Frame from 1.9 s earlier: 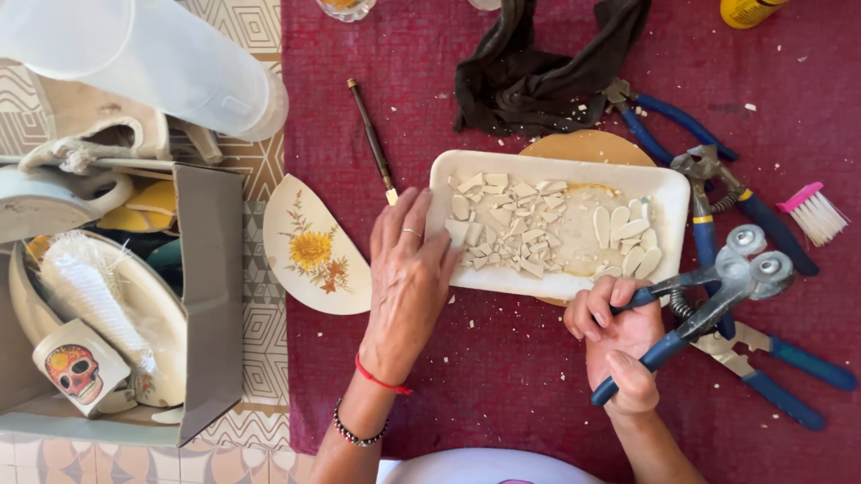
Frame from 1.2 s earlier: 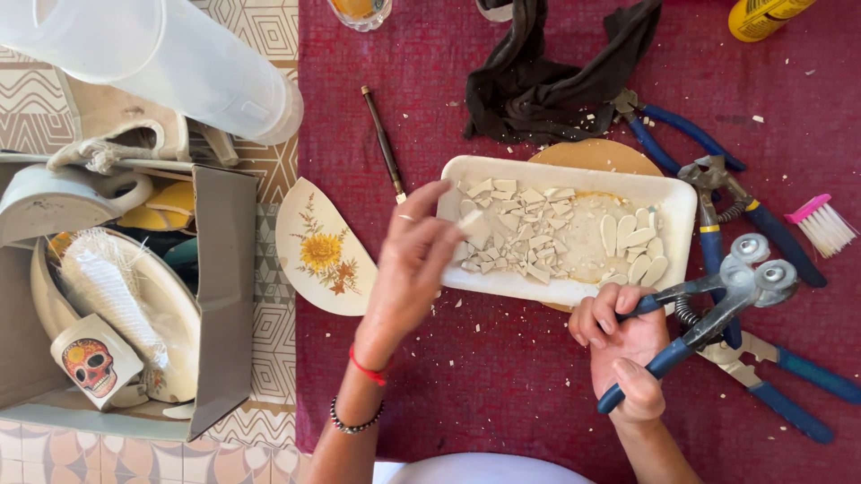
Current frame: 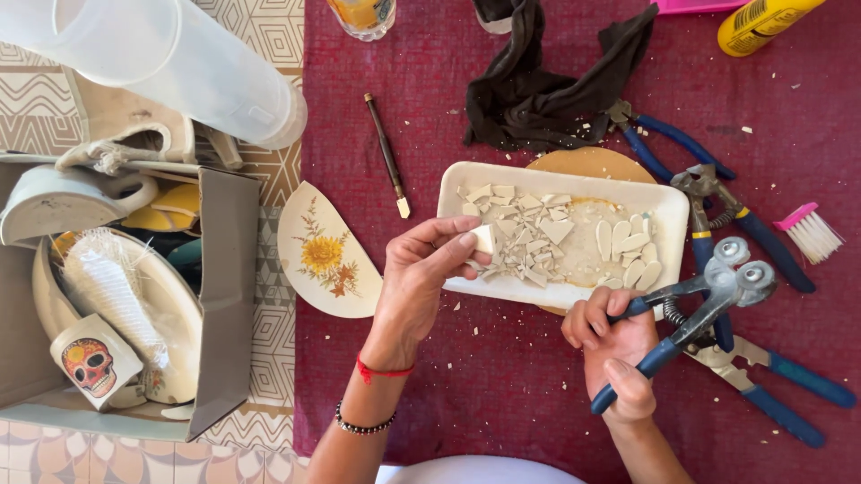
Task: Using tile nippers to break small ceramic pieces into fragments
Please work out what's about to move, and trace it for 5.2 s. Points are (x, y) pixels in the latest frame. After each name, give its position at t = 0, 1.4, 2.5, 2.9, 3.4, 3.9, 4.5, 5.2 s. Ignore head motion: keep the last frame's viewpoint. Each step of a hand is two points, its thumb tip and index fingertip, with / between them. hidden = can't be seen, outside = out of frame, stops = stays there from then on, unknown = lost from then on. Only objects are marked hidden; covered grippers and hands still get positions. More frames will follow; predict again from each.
blue-handled wheeled tile nippers: (691, 312) (696, 312) (666, 308) (665, 307) (615, 310) (549, 325) (547, 325) (541, 328)
cream ceramic shard: (482, 239) (481, 235) (492, 244) (495, 245) (494, 250) (501, 258) (505, 254) (511, 257)
left hand: (473, 238)/(479, 225) (486, 242)/(478, 223) (497, 264)/(488, 233) (497, 261)/(489, 234) (486, 249)/(495, 241) (496, 260)/(495, 230) (498, 266)/(497, 250) (503, 266)/(509, 256)
right hand: (610, 363)/(612, 318) (613, 361)/(614, 321) (593, 365)/(595, 326) (591, 363)/(597, 327) (565, 374)/(566, 337) (540, 401)/(527, 364) (543, 402)/(532, 369) (538, 399)/(529, 372)

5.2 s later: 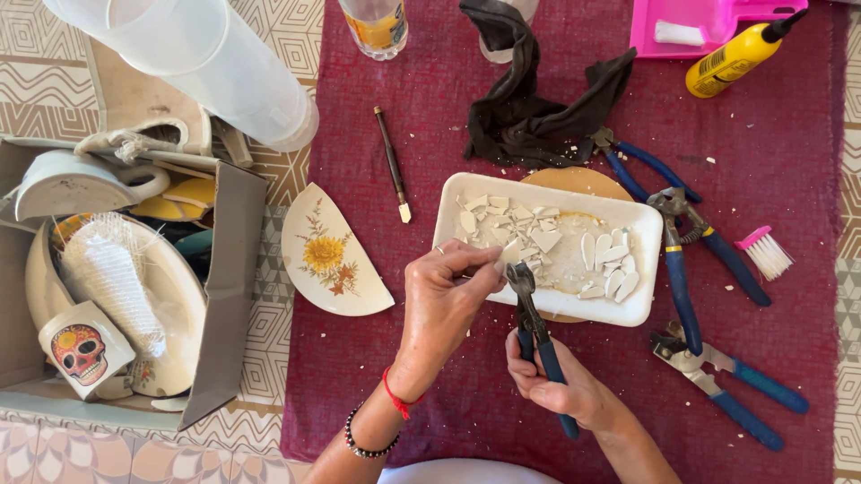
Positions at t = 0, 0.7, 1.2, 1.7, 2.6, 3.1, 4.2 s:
blue-handled wheeled tile nippers: (533, 325) (534, 323) (513, 327) (511, 326) (539, 306) (586, 289) (551, 309)
cream ceramic shard: (509, 255) (514, 254) (501, 255) (499, 255) (524, 221) (522, 221) (502, 249)
left hand: (501, 263)/(506, 255) (505, 262)/(513, 252) (474, 242)/(517, 217) (476, 237)/(521, 229) (487, 212)/(509, 199) (522, 231)/(525, 195) (501, 251)/(493, 224)
right hand: (529, 390)/(520, 367) (525, 387)/(521, 370) (499, 381)/(496, 371) (499, 382)/(508, 373) (521, 364)/(521, 355) (559, 351)/(550, 330) (540, 372)/(524, 345)

